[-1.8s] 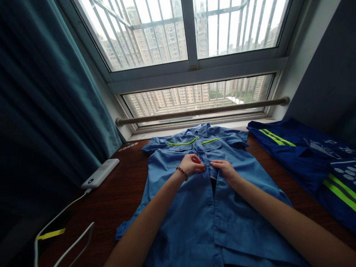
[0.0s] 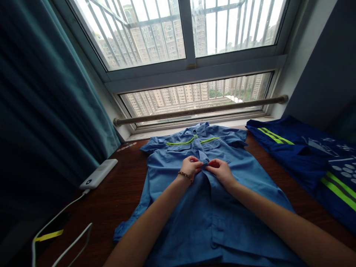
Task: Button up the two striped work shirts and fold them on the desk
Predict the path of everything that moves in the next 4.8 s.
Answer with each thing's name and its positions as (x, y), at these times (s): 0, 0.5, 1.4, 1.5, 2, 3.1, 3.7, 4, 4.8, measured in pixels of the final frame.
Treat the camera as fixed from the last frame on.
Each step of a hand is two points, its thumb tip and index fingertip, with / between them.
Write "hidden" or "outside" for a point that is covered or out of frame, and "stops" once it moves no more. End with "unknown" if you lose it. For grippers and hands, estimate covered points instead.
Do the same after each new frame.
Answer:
light blue striped work shirt: (207, 185) (207, 186) (207, 185) (207, 184) (202, 174) (204, 172) stops
left hand: (206, 162)/(197, 161) (206, 165)/(200, 158) (204, 162)/(207, 159) (203, 165)/(201, 161) (199, 171)/(192, 161) (208, 178)/(207, 173) (215, 179)/(208, 175) (211, 180)/(207, 175) (210, 180)/(211, 178)
right hand: (205, 167)/(208, 165) (207, 165)/(206, 163) (208, 164)/(206, 162) (209, 163)/(208, 162) (215, 170)/(213, 170) (214, 170)/(215, 171) (214, 174)/(214, 175) (213, 172)/(213, 176) (219, 161)/(218, 158)

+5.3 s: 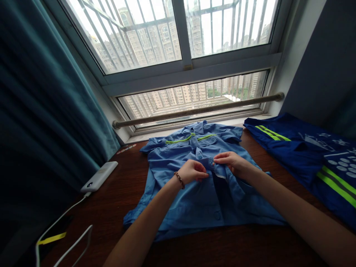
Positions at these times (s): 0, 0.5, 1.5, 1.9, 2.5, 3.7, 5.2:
light blue striped work shirt: (204, 171) (203, 171) (204, 171) (203, 171) (203, 171) (201, 164) (201, 164)
left hand: (210, 176)/(206, 176) (208, 170)/(205, 169) (209, 163)/(203, 165) (209, 166)/(201, 165) (207, 167)/(207, 161) (197, 171)/(197, 161) (209, 175)/(206, 174)
right hand: (214, 162)/(213, 160) (213, 164)/(210, 162) (208, 166)/(210, 163) (208, 165)/(210, 162) (211, 168)/(220, 162) (218, 164)/(216, 156) (214, 165)/(213, 166)

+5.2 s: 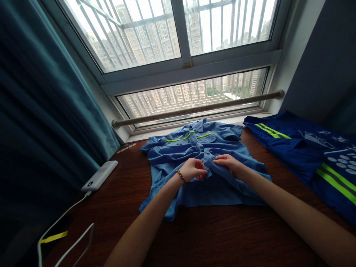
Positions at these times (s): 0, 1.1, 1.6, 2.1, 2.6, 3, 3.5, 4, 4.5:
left hand: (209, 173)/(206, 172) (211, 165)/(207, 165) (211, 163)/(206, 164) (210, 161)/(206, 164) (208, 159)/(202, 161) (212, 163)/(207, 159) (213, 166)/(210, 160) stops
right hand: (214, 163)/(213, 164) (211, 164)/(209, 162) (211, 162)/(208, 162) (208, 166)/(210, 163) (210, 164)/(208, 159) (212, 161)/(209, 158) (213, 161)/(212, 161) (212, 160)/(210, 160) (211, 161)/(208, 160)

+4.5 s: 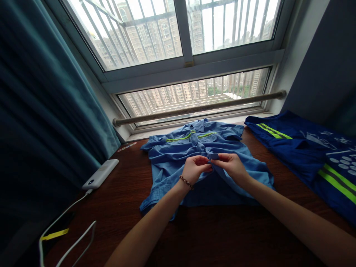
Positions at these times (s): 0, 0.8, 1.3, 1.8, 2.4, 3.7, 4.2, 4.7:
light blue striped work shirt: (202, 161) (203, 161) (203, 161) (203, 161) (203, 161) (213, 176) (212, 192) (211, 216)
left hand: (215, 166)/(211, 162) (214, 165)/(207, 163) (213, 165)/(209, 164) (211, 161)/(205, 162) (209, 161)/(202, 161) (115, 240)/(127, 222) unknown

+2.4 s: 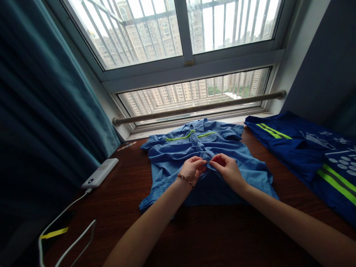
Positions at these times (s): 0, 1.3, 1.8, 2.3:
light blue striped work shirt: (202, 161) (212, 176) (211, 192) (210, 215)
left hand: (209, 161)/(202, 160) (114, 239)/(126, 221) unknown

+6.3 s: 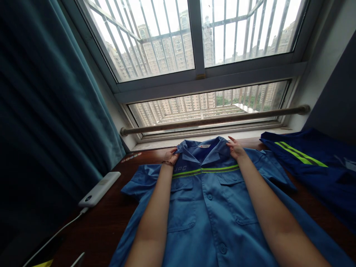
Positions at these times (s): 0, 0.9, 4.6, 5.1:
left hand: (177, 148)/(178, 141) (190, 155)/(192, 150) unknown
right hand: (227, 144)/(228, 136) (213, 149)/(212, 147) (277, 159)/(286, 149) unknown

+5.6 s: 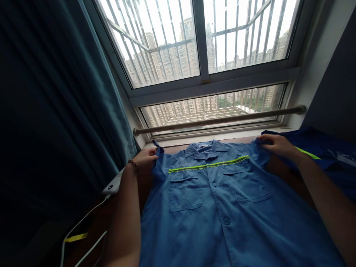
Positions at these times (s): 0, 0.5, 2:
left hand: (159, 158)/(158, 158) (185, 162)/(182, 157) (181, 160)/(178, 157)
right hand: (260, 150)/(257, 143) (239, 159)/(237, 151) (237, 147)/(239, 140)

